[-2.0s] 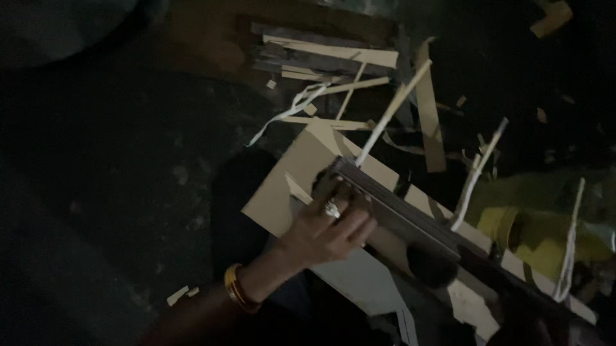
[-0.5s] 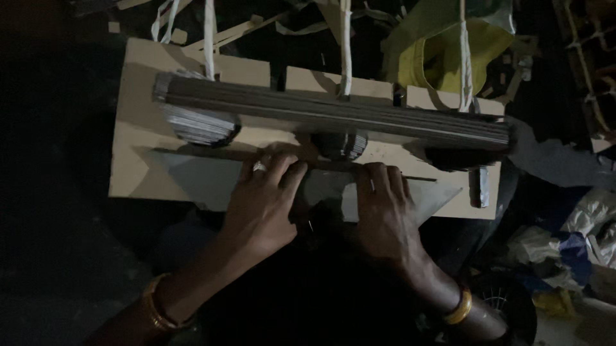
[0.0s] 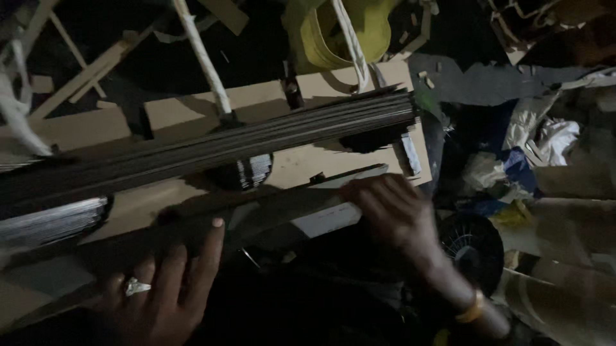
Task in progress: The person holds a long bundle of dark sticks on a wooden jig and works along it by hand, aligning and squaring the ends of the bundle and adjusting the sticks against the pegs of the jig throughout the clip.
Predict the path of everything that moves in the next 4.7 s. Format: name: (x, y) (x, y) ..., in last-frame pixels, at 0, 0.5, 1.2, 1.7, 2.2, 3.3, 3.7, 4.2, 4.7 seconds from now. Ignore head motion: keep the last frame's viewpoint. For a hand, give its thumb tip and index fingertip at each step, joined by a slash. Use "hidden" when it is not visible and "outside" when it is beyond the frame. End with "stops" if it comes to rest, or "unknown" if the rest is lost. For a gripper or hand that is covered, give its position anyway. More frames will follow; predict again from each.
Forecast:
thin gray notched metal sheet: (207, 240) (251, 174) (248, 163) (242, 161) (244, 157) (238, 158) (230, 159) (225, 154) (223, 158)
left hand: (202, 255)/(214, 226) (230, 175)/(261, 151) (251, 173)/(273, 145) (237, 167)/(229, 152) (229, 162)/(227, 154) (227, 160)/(224, 153) (169, 174)/(173, 164) (162, 168)/(175, 172) (171, 174)/(169, 185)
right hand: (364, 202)/(357, 188) (440, 110)/(434, 105) (439, 95)/(431, 104) (422, 112)/(432, 113) (428, 119)/(430, 127) (423, 123)/(423, 123) (417, 113)/(418, 124) (405, 115)/(412, 123) (394, 121)/(406, 125)

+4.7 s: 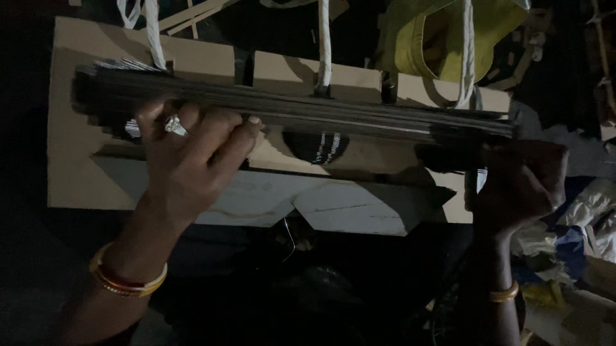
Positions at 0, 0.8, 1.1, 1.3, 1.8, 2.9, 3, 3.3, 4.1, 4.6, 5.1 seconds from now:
thin gray notched metal sheet: (287, 190) (287, 190) (273, 198) (273, 196) (271, 196) (269, 197) (277, 194) (284, 196) (265, 130) (263, 136) (280, 134)
left hand: (254, 124)/(248, 134) (277, 227)/(270, 154) (280, 224)/(270, 162) (277, 227)/(270, 162) (267, 222)/(268, 165) (290, 222)/(271, 160) (292, 227)/(279, 165) (281, 205)/(288, 197) (78, 89)/(63, 87) (79, 84)/(63, 81) (84, 79)/(67, 84)
right hand: (477, 150)/(488, 159) (328, 229)/(346, 175) (317, 218)/(333, 174) (319, 217)/(336, 176) (318, 221)/(334, 173) (317, 222)/(334, 170) (323, 222)/(343, 178) (355, 197)/(372, 186) (365, 152)/(376, 138) (356, 151)/(361, 137) (377, 166)/(386, 150)

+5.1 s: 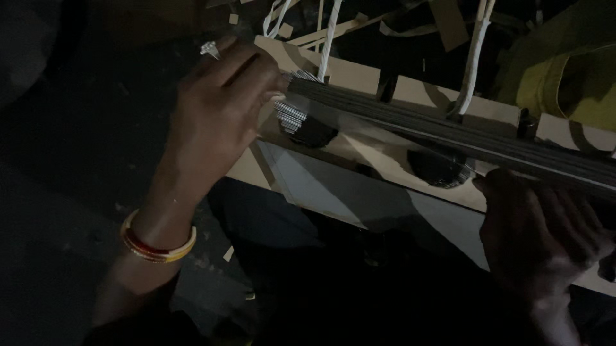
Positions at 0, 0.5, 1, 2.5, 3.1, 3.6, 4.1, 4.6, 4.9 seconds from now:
thin gray notched metal sheet: (443, 154) (435, 152) (432, 146) (440, 145) (450, 152) (447, 152) (446, 151) (442, 145) (437, 144)
left hand: (283, 87)/(275, 89) (282, 91)/(280, 88) (277, 114)/(273, 111) (401, 158)/(405, 122) (436, 159)/(436, 155) (435, 156)/(437, 156) (438, 151)/(436, 150) (328, 117)/(330, 111) (331, 120)/(335, 119)
right hand: (499, 203)/(513, 189) (481, 180)/(497, 165) (503, 171)/(528, 176) (512, 166)/(523, 173) (514, 173)/(517, 175) (515, 176)/(516, 175) (506, 171)/(511, 168) (526, 170)/(526, 174) (531, 172)/(535, 184)

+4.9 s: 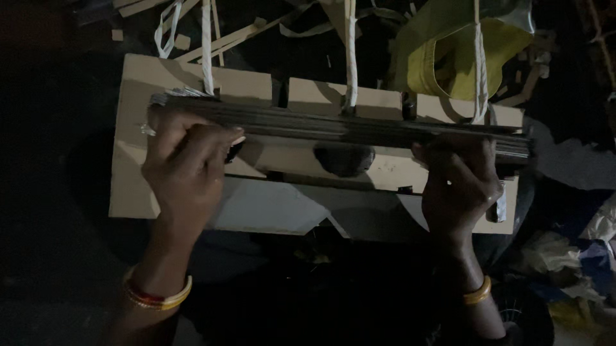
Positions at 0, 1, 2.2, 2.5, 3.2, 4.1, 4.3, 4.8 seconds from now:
thin gray notched metal sheet: (327, 202) (327, 202) (319, 199) (315, 199) (311, 203) (360, 147) (359, 159) (361, 155)
left hand: (231, 133)/(233, 131) (247, 144)/(248, 144) (308, 225)/(308, 172) (289, 226)/(303, 179) (304, 209)/(329, 200) (360, 161)/(380, 140) (351, 166)/(381, 152) (366, 174)/(391, 151)
right hand: (418, 147)/(423, 157) (420, 154)/(420, 161) (350, 225)/(365, 181) (341, 223)/(363, 180) (480, 230)/(477, 222) (557, 162)/(538, 163) (554, 169)/(553, 167) (564, 179)/(556, 170)

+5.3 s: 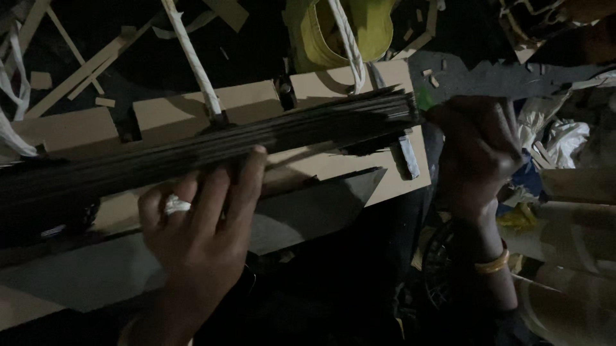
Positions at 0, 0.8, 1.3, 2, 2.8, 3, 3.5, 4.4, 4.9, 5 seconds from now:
thin gray notched metal sheet: (231, 171) (238, 177) (238, 163) (227, 170) (227, 162) (234, 156) (235, 154) (215, 154) stops
left hand: (250, 175)/(253, 151) (254, 185)/(261, 163) (258, 180)/(262, 156) (234, 222)/(243, 176) (231, 184)/(255, 155) (240, 179)/(253, 146) (216, 163)/(216, 154) (136, 177)/(133, 171) (129, 172)/(136, 180) (128, 171)/(133, 179)
right hand: (437, 116)/(434, 113) (441, 117)/(437, 116) (454, 115)/(449, 107) (405, 133)/(405, 129) (401, 132)/(408, 129) (432, 120)/(447, 116) (447, 123)/(449, 116) (398, 124)/(410, 125) (397, 112)/(398, 116) (389, 114)/(392, 121)

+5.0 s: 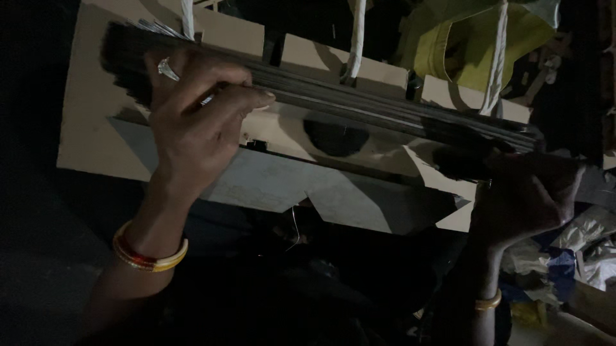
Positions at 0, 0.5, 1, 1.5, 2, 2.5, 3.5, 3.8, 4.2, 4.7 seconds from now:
thin gray notched metal sheet: (300, 181) (300, 181) (300, 181) (294, 182) (310, 180) (296, 157) (309, 106) (323, 119) (303, 110) (289, 106)
left hand: (261, 91)/(265, 101) (250, 97)/(257, 104) (256, 110)/(260, 104) (284, 218)/(287, 152) (295, 209)/(298, 158) (139, 105)/(132, 92) (58, 49)/(21, 35) (122, 63)/(112, 68) (112, 67)/(109, 78) (114, 73)/(113, 80)
right hand: (494, 154)/(495, 162) (487, 157)/(490, 165) (480, 161)/(487, 165) (328, 213)/(350, 174) (359, 208)/(380, 179) (370, 180)/(387, 157) (382, 160)/(388, 154) (378, 162)/(386, 156) (376, 158)/(381, 148) (369, 150)/(379, 144)

